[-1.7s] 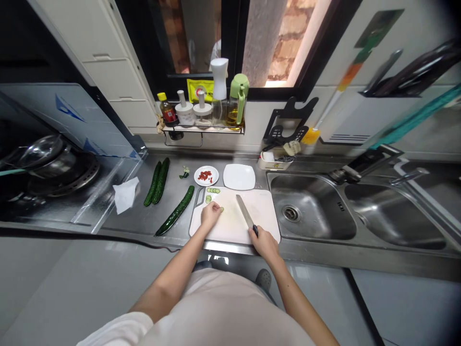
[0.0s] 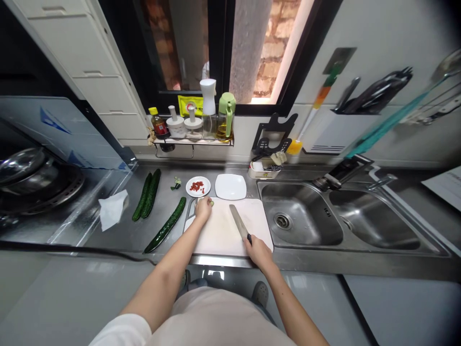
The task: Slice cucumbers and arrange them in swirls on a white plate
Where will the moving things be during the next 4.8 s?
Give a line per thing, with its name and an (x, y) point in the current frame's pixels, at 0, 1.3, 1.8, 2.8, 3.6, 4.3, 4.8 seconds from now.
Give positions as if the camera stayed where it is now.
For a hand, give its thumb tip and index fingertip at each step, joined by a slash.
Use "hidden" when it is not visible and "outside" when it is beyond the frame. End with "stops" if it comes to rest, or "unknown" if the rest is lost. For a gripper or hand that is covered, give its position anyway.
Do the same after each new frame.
kitchen knife with black handle: (240, 225) (235, 234) (236, 234) (235, 232) stops
thin cucumber slice: (211, 203) (220, 216) stops
left hand: (210, 203)/(211, 201) (215, 215)/(216, 212) stops

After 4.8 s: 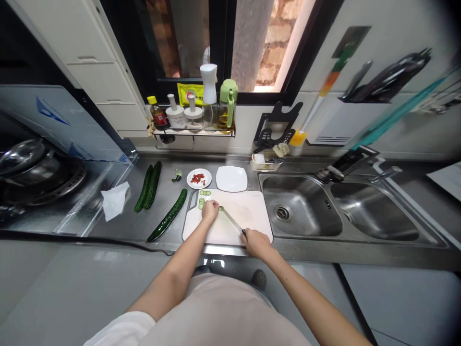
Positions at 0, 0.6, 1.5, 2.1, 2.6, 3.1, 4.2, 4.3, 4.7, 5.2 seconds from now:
kitchen knife with black handle: (233, 221) (235, 218) (239, 224) (239, 214) stops
thin cucumber slice: (221, 208) (221, 208) (221, 208) (221, 207) (222, 211) (201, 210) hidden hidden hidden hidden
left hand: (217, 206)/(218, 206) (217, 206)/(218, 206) (216, 206)/(217, 206) (221, 208)/(218, 206) (221, 211)/(220, 212) (200, 210)/(199, 210) (205, 197)/(205, 194) (206, 195)/(206, 192) stops

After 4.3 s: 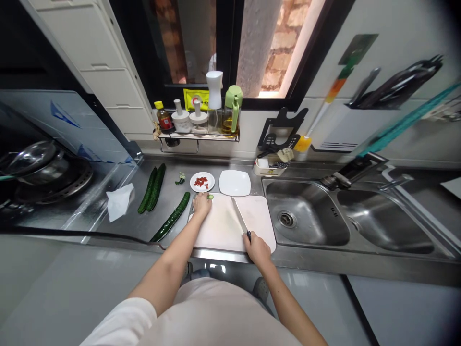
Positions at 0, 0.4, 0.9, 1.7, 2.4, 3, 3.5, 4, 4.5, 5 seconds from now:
kitchen knife with black handle: (241, 218) (242, 218) (241, 218) (240, 218) (239, 228) (238, 229) (237, 229) stops
thin cucumber slice: (211, 196) (211, 196) (211, 197) (220, 213) stops
left hand: (209, 199)/(209, 196) (209, 197)/(210, 195) (210, 198)/(211, 195) (219, 208)/(225, 209) (219, 213)/(220, 210) stops

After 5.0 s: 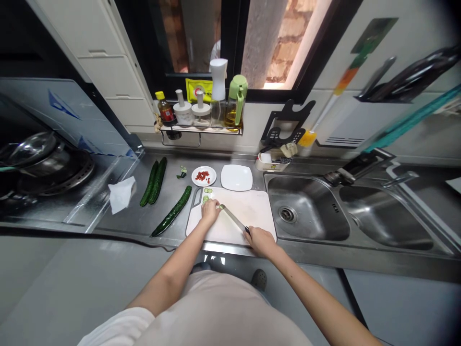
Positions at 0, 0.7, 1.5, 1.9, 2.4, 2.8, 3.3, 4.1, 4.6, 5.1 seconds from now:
kitchen knife with black handle: (236, 220) (236, 219) (236, 219) (237, 217) (237, 215) (237, 215) (240, 219) (247, 212) stops
thin cucumber slice: (223, 207) (223, 207) (223, 207) (223, 207) (223, 207) (223, 207) (223, 207) (222, 206) (221, 206) (219, 219)
left hand: (220, 208)/(219, 205) (220, 208)/(220, 206) (220, 207)/(220, 206) (220, 208)/(220, 206) (220, 207)/(220, 206) (220, 207)/(220, 206) (220, 208)/(220, 206) (220, 207)/(221, 204) (220, 207)/(220, 206) (217, 220)/(217, 219)
right hand: (245, 232)/(249, 234) (245, 232)/(249, 234) (245, 231)/(249, 233) (248, 228)/(252, 229) (250, 225)/(253, 225) (250, 226)/(253, 226) (252, 232)/(256, 232) (252, 230)/(253, 233) stops

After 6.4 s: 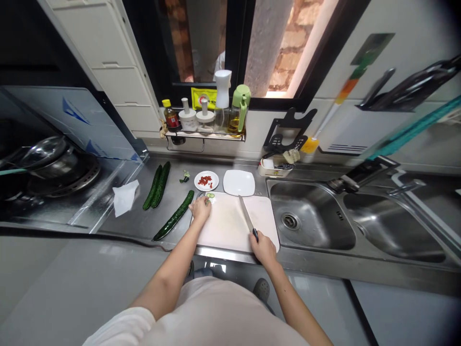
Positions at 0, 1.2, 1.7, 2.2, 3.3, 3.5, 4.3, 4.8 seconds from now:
kitchen knife with black handle: (248, 218) (249, 218) (248, 218) (248, 218) (246, 228) (243, 230) (240, 230) (238, 230)
thin cucumber slice: (212, 195) (213, 196) (213, 197) (224, 206) (226, 212) stops
left hand: (209, 202)/(208, 199) (210, 196)/(211, 195) (211, 198)/(212, 197) (223, 206)/(221, 202) (221, 208)/(222, 207) stops
right hand: (252, 234)/(253, 238) (252, 234)/(254, 238) (252, 234)/(253, 239) (252, 234)/(253, 238) (254, 243)/(258, 248) (251, 244)/(256, 250) (249, 245)/(253, 249) (247, 245)/(249, 248)

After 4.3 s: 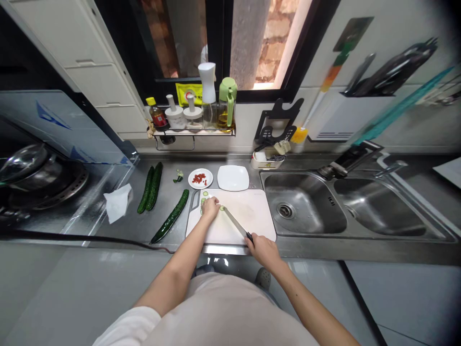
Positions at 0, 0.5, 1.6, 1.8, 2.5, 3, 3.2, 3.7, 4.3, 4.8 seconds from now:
kitchen knife with black handle: (238, 224) (235, 224) (235, 222) (235, 219) (236, 220) (236, 220) (236, 221) (240, 224) (248, 217) (245, 215)
left hand: (219, 205)/(218, 202) (219, 205)/(218, 203) (219, 205)/(218, 203) (219, 205)/(218, 203) (219, 205)/(218, 203) (219, 205)/(218, 203) (219, 206)/(218, 203) (218, 205)/(219, 203) (222, 207)/(222, 206) (220, 213)/(218, 214)
right hand: (247, 238)/(251, 242) (245, 238)/(248, 241) (244, 236)/(247, 238) (245, 233)/(248, 235) (247, 234)/(251, 236) (246, 235)/(250, 236) (248, 236)/(252, 237) (251, 239)/(254, 243) (254, 231)/(258, 237) (251, 229)/(255, 236)

